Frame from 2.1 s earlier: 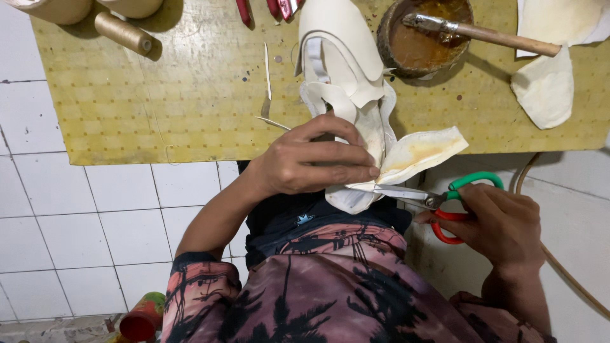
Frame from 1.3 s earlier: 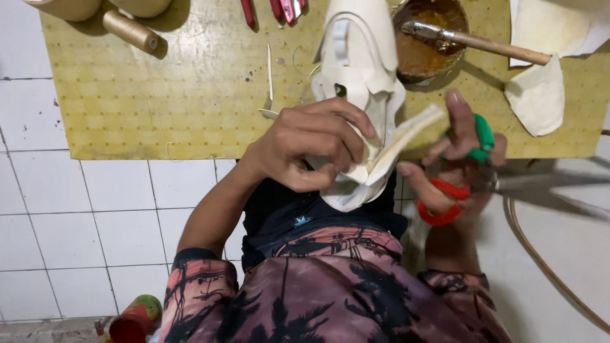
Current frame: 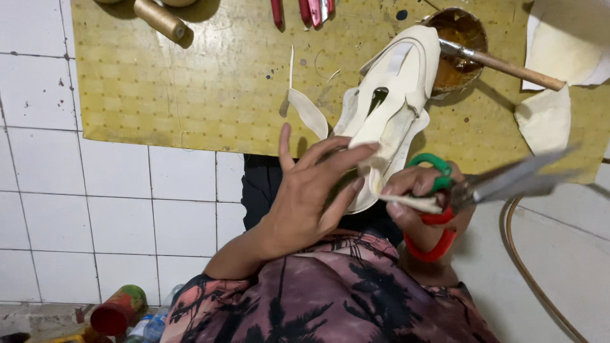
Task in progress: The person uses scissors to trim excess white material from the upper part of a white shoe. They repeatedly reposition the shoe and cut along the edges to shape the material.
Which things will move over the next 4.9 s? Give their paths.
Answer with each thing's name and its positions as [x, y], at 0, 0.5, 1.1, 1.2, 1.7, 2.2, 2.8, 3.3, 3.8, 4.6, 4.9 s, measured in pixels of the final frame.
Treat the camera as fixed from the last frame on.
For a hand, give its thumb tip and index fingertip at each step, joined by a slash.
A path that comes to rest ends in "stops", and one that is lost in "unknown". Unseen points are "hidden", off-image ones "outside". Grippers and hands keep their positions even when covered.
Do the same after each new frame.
white shoe: [389, 114] [386, 119] [367, 110] [367, 109] [365, 112] [363, 113] [373, 114] [375, 117] [375, 116] [363, 123] [364, 121]
scissors with red and green handles: [467, 193] [420, 171] [382, 173] [375, 168] [381, 185] [404, 166] [387, 166] [381, 162] [383, 138] [452, 208] [365, 164]
left hand: [360, 182]/[369, 158] [345, 182]/[353, 195] [327, 162]/[328, 176] [317, 159]/[325, 171] [324, 152]/[325, 156] [339, 164]/[322, 153] [346, 155]/[352, 136] [340, 155]/[346, 130] [350, 174]/[334, 123] [344, 169]/[321, 128] [337, 175]/[320, 136]
right hand: [392, 204]/[415, 192] [373, 179]/[399, 165] [344, 171]/[373, 160] [350, 167]/[366, 153] [339, 171]/[365, 164] [343, 161]/[378, 151] [351, 188]/[367, 166] [393, 173]/[393, 164] [374, 159]/[401, 142] [401, 191]/[416, 197] [354, 167]/[366, 157]

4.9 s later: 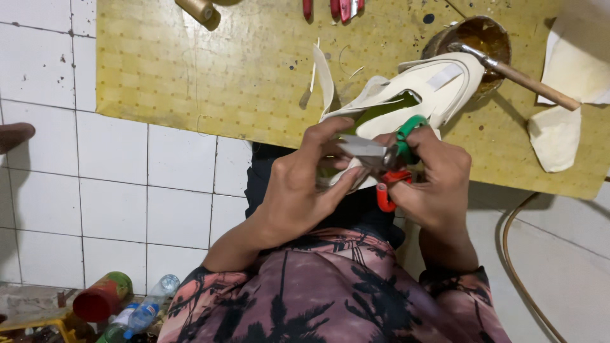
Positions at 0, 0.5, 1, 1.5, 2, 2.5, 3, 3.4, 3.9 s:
white shoe: [393, 116] [390, 115] [397, 118] [419, 127] [416, 131] [414, 130] [416, 132] [415, 132] [404, 130]
scissors with red and green handles: [388, 159] [399, 153] [438, 187] [459, 194] [469, 176] [450, 174] [464, 178] [480, 171] [466, 173]
left hand: [359, 168]/[348, 126] [365, 167]/[346, 124] [391, 177]/[391, 149] [429, 186]/[431, 151] [412, 183]/[411, 129] [424, 186]/[423, 162] [422, 188]/[412, 161] [412, 185]/[400, 151] [376, 171]/[367, 151]
right hand: [376, 162]/[390, 153] [364, 164]/[387, 152] [408, 169]/[438, 177] [442, 192]/[461, 188] [424, 188]/[446, 175] [448, 200]/[468, 187] [429, 189]/[459, 193] [428, 185]/[453, 177] [416, 162]/[440, 163]

